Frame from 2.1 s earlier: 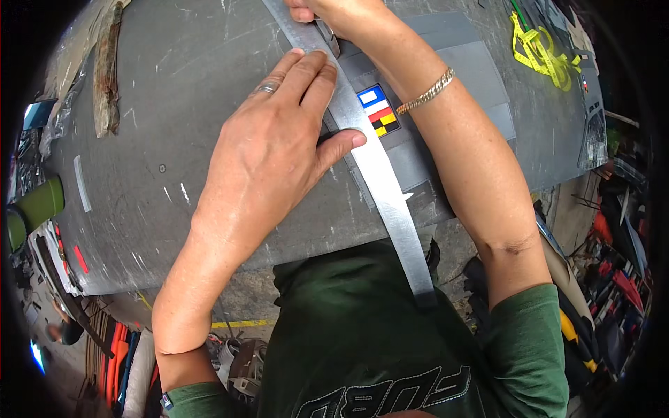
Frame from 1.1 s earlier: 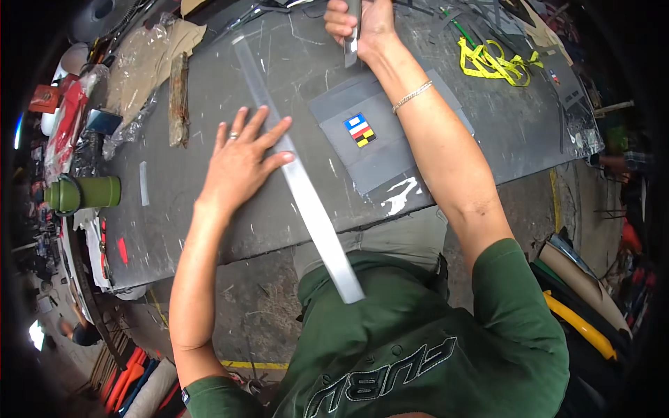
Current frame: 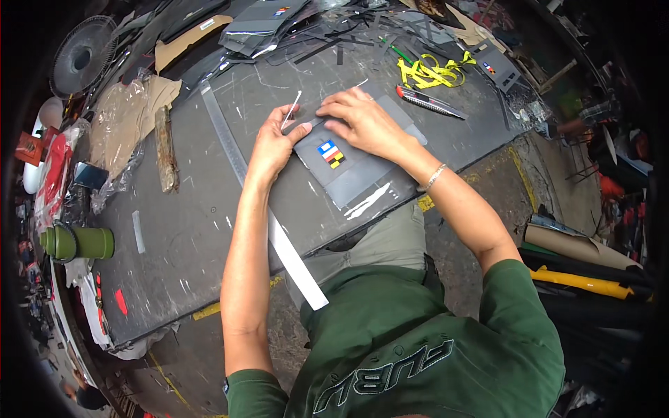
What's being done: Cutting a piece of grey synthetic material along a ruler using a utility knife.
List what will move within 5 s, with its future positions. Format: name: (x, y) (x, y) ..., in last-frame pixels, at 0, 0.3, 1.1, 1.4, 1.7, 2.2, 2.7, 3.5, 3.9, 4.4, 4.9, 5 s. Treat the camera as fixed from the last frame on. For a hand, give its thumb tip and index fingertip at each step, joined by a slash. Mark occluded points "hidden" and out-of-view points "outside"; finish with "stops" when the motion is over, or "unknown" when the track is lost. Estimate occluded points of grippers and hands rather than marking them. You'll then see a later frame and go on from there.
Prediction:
long steel ruler: (249, 188) (249, 188) (249, 188) (249, 188) (249, 188) (249, 188) (249, 188) (299, 194) (427, 131) (435, 156) (420, 137) (405, 135)
grey synthetic sheet with flag patch: (355, 152) (354, 151) (344, 162) (341, 161) (341, 163) (332, 162) (353, 165) (353, 165) (344, 158) (334, 160) stops
red and silver utility knife: (431, 103) (431, 103) (431, 103) (431, 103) (422, 100) (421, 90) (463, 158) (372, 222) (491, 244) (486, 235) (486, 243) (481, 246)
thin white strip: (292, 109) (290, 112) (285, 116) (278, 118) (273, 115) hidden hidden hidden hidden hidden hidden hidden
left hand: (314, 125)/(301, 107) (315, 127)/(303, 105) (300, 129)/(293, 119) (292, 125)/(289, 117) (292, 117)/(290, 114) (260, 127)/(269, 121) (252, 214)/(242, 221) (336, 302)/(334, 293) (320, 181)/(330, 157) (312, 189)/(308, 143) (354, 209)/(333, 168) (343, 213)/(323, 178)
right hand: (332, 125)/(326, 113) (328, 129)/(326, 118) (384, 40)/(387, 24) (376, 56)/(382, 51) (413, 105)/(425, 90) (427, 103)/(428, 94) (462, 178)/(467, 142) (368, 258)/(359, 247) (481, 239)/(482, 243) (475, 236)/(476, 240) (471, 240)/(472, 225) (463, 244)/(463, 227)

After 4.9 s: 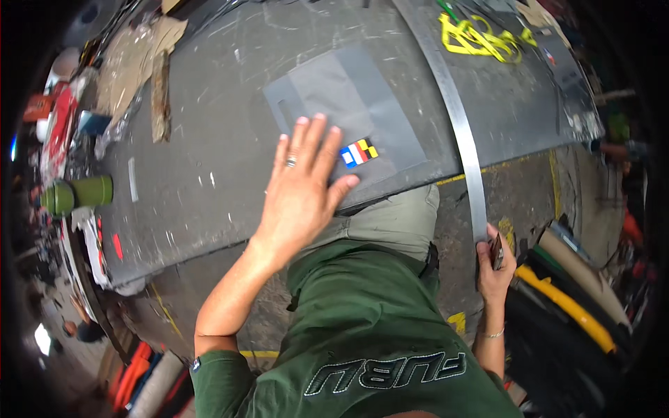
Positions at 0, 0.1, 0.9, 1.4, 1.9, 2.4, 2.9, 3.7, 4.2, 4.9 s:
long steel ruler: (455, 110) (437, 103) (416, 136) (382, 140) (376, 143) (377, 141) (378, 144) stops
red and silver utility knife: (498, 251) (489, 254) (482, 227) (451, 209) (438, 193) (437, 202) (436, 180) stops
left hand: (354, 181)/(336, 130) (340, 184)/(323, 139) (297, 174)/(281, 143) (342, 130)/(329, 89) (359, 96)/(345, 57) (367, 105)/(345, 56) (371, 112)/(344, 58) (369, 116)/(347, 59) (368, 120)/(349, 62) (368, 125)/(349, 63)
right hand: (483, 243)/(489, 226) (472, 246)/(479, 226) (477, 222)/(466, 213) (439, 218)/(434, 211) (424, 207)/(413, 205) (415, 218)/(405, 222) (415, 194)/(407, 204) (417, 191)/(405, 202) (418, 192)/(406, 205) (414, 196)/(404, 204)

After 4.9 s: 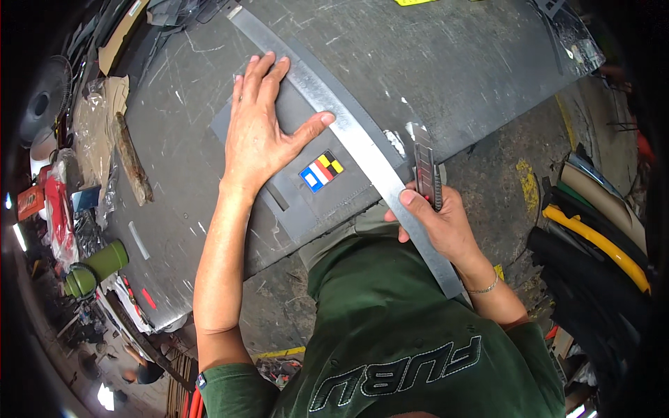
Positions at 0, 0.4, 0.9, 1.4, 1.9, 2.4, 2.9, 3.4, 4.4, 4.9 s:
long steel ruler: (354, 140) (355, 138) (355, 139) (357, 139) (358, 140) (357, 135) (353, 130) (354, 132) (360, 143) (365, 149)

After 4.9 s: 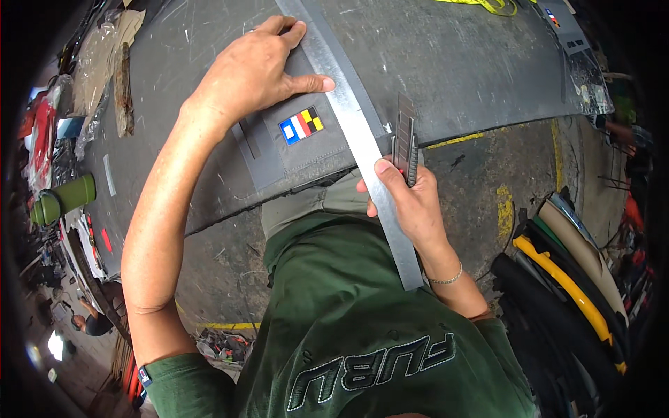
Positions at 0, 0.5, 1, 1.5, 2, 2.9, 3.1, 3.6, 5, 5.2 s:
long steel ruler: (351, 119) (353, 119) (353, 117) (353, 115) (355, 121) (356, 120) (355, 121) (351, 114) (354, 108) (363, 97)
red and silver utility knife: (405, 141) (408, 142) (409, 141) (409, 143) (411, 144) (410, 143) (411, 143) (411, 146) (414, 151) (423, 143)
right hand: (382, 159)/(370, 170) (383, 161)/(370, 171) (384, 161)/(374, 170) (385, 162)/(374, 172) (385, 161)/(375, 172) (385, 162)/(373, 175) (384, 163)/(373, 175) (386, 162)/(375, 171) (392, 156)/(382, 169) (400, 154)/(393, 164)

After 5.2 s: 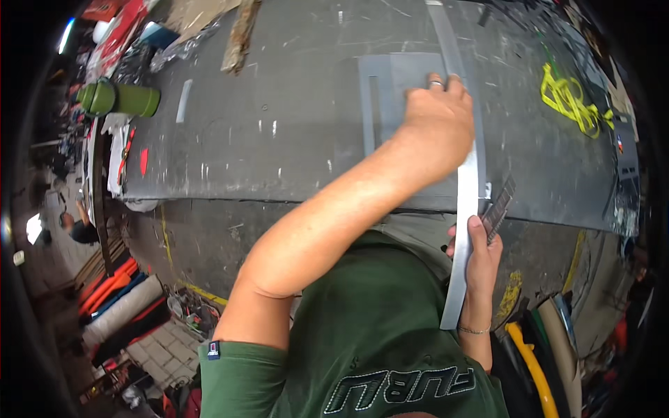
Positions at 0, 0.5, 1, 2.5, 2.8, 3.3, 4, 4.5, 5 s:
long steel ruler: (469, 155) (451, 160) (449, 164) (456, 167) (459, 171) (460, 176) (450, 163) (448, 164) (450, 174)
red and silver utility knife: (498, 212) (504, 228) (510, 193) (478, 105) (483, 140) (485, 196) (573, 227) (534, 164) (481, 135)
left hand: (467, 144)/(457, 95) (461, 147)/(456, 88) (459, 158)/(460, 88) (449, 145)/(462, 90) (460, 156)/(460, 91) (464, 153)/(459, 88) (454, 152)/(454, 84) (457, 150)/(452, 78) (454, 150)/(456, 83)
right hand: (479, 213)/(466, 219) (486, 228)/(479, 224) (504, 219)/(524, 190) (486, 143)/(487, 103) (493, 181)/(495, 134) (487, 240)/(498, 189) (560, 267)/(567, 200) (577, 88)/(539, 85) (502, 56)/(475, 85)

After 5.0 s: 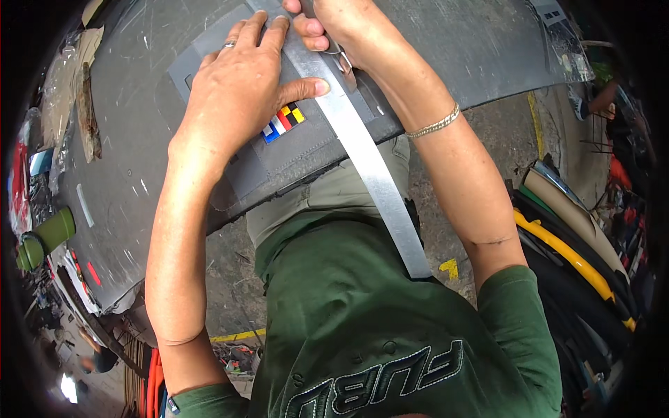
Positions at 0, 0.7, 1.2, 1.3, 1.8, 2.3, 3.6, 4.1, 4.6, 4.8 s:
long steel ruler: (341, 113) (345, 114) (349, 116) (348, 114) (355, 101) (346, 87) (409, 55) (412, 55) (356, 38) (303, 57)
grey synthetic sheet with flag patch: (274, 104) (274, 104) (274, 104) (274, 104) (274, 104) (274, 104) (184, 51) (216, 60) stops
red and silver utility knife: (337, 54) (335, 55) (339, 69) (338, 68) (337, 34) (519, 70) (506, 178) (476, 210) (443, 216) (419, 224)
left hand: (319, 89)/(281, 20) (318, 87)/(277, 20) (326, 84)/(274, 19) (329, 84)/(277, 17) (328, 79)/(288, 18) (318, 78)/(277, 16) (150, 99)/(129, 83) (174, 128)/(146, 93) (237, 131)/(187, 74) (255, 127)/(196, 68)
right hand: outside/(295, 7) outside/(296, 4) outside outside outside (556, 120)/(545, 93) (499, 174)/(492, 176) (458, 213)/(471, 198) (414, 218)/(432, 201) (384, 228)/(403, 211)

